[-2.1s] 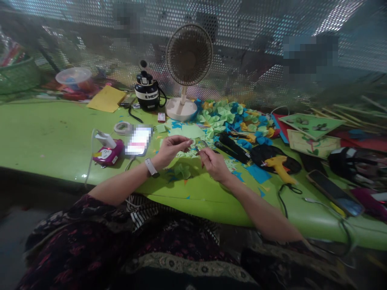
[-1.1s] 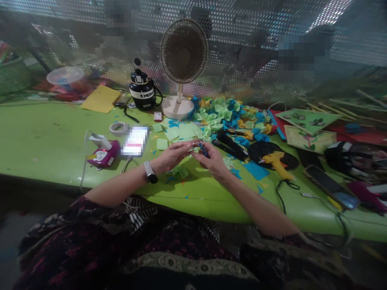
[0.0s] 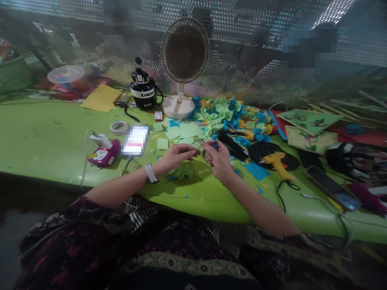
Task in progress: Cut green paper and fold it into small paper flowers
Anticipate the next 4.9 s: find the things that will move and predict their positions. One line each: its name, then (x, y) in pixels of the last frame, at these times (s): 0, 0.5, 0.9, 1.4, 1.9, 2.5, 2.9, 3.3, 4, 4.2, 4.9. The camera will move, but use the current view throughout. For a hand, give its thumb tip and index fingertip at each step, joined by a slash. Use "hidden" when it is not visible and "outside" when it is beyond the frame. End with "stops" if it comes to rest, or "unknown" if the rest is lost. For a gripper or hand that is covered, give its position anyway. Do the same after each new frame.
black-handled scissors: (210, 146) (203, 148) (205, 149) (201, 151) stops
small folded green paper piece: (199, 151) (195, 143) (196, 145) (196, 147) (196, 147) (195, 147) (195, 146) (191, 144) stops
left hand: (198, 152)/(199, 153) (193, 143)/(194, 143) (193, 146)/(195, 144) (194, 148)/(194, 148) (193, 148)/(194, 148) (194, 148)/(193, 149) (193, 147)/(191, 148) (191, 143)/(187, 147) (190, 142)/(188, 142) (190, 141)/(188, 142) (191, 143)/(190, 141)
right hand: (202, 143)/(208, 146) (203, 143)/(201, 154) (200, 147)/(202, 157) (198, 150)/(201, 159) (198, 151)/(201, 160) (197, 152)/(201, 161) (196, 152)/(197, 161) (193, 154)/(189, 149) (195, 152)/(191, 146) stops

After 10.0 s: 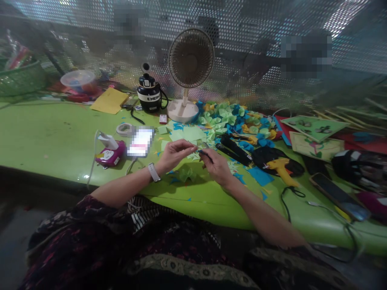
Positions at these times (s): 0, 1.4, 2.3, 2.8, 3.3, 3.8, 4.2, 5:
light green paper flower: (187, 175) (187, 175) (187, 175) (187, 175) (187, 175) (187, 175) (190, 174) (194, 156)
left hand: (196, 150)/(194, 149) (193, 145)/(190, 144) (197, 157)/(194, 157) (195, 150)/(192, 155) (197, 153)/(194, 157) (194, 165)/(190, 164) (183, 177)/(180, 172) (182, 158)/(183, 160)
right hand: (200, 156)/(196, 153) (206, 150)/(206, 150) (198, 158)/(194, 156) (200, 157)/(194, 155) (199, 157)/(194, 155) (203, 160)/(201, 161) (205, 162)/(203, 164) (202, 159)/(201, 160)

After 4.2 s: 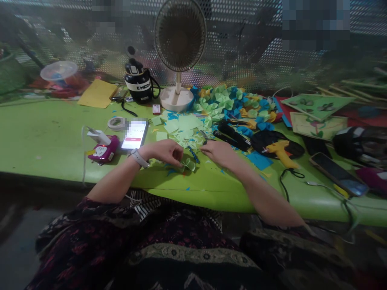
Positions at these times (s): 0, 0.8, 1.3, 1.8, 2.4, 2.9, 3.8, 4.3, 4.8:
light green paper flower: (187, 164) (190, 146) (192, 144) (195, 139) (195, 135) (190, 127) (189, 127) (189, 129) (189, 131)
left hand: (181, 168)/(178, 163) (179, 149)/(180, 150) (181, 147)/(182, 148) (190, 146)/(191, 132) (188, 138)/(184, 138) (183, 128)/(176, 127) stops
right hand: (202, 151)/(201, 153) (199, 147)/(198, 149) (199, 147)/(200, 152) (200, 143)/(202, 149) (205, 132)/(206, 140) (210, 130)/(212, 137) (215, 126)/(217, 133) (268, 109)/(260, 111) (280, 149)/(284, 150)

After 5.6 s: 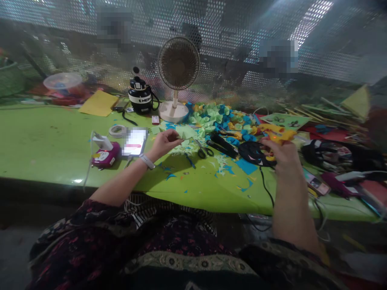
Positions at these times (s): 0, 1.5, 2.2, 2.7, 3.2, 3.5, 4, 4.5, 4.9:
yellow hot glue gun: (279, 137) (207, 141) (206, 142) (206, 142) (206, 142) (205, 143) (205, 143) (219, 136) (253, 143)
right hand: (260, 140)/(264, 138) (194, 148)/(196, 146) (194, 148)/(196, 146) (194, 148)/(197, 148) (193, 149)/(196, 148) (194, 149)/(195, 147) (193, 149)/(194, 145) (209, 140)/(214, 143) (244, 149)/(253, 147)

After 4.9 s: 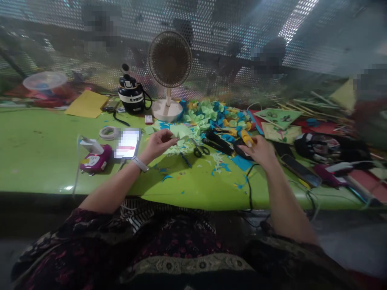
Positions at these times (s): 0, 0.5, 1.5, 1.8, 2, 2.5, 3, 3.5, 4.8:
light green paper flower: (183, 139) (180, 137) (168, 124) (166, 121) (166, 121) (165, 120) (166, 121) (170, 127) (181, 135)
yellow hot glue gun: (247, 139) (253, 149) stops
left hand: (178, 140)/(172, 140) (176, 138)/(170, 137) (168, 127)/(162, 128) (166, 124)/(160, 126) (166, 124)/(159, 126) (166, 124)/(159, 126) (167, 124)/(160, 126) (171, 128)/(164, 130) (181, 144)/(174, 138)
right hand: (238, 145)/(247, 143) (251, 153)/(256, 149) (196, 145)/(194, 147) (204, 140)/(203, 141) (203, 141)/(203, 143) (201, 143)/(200, 144) (198, 147)/(197, 148) (191, 155)/(189, 155) (182, 140)/(184, 140)

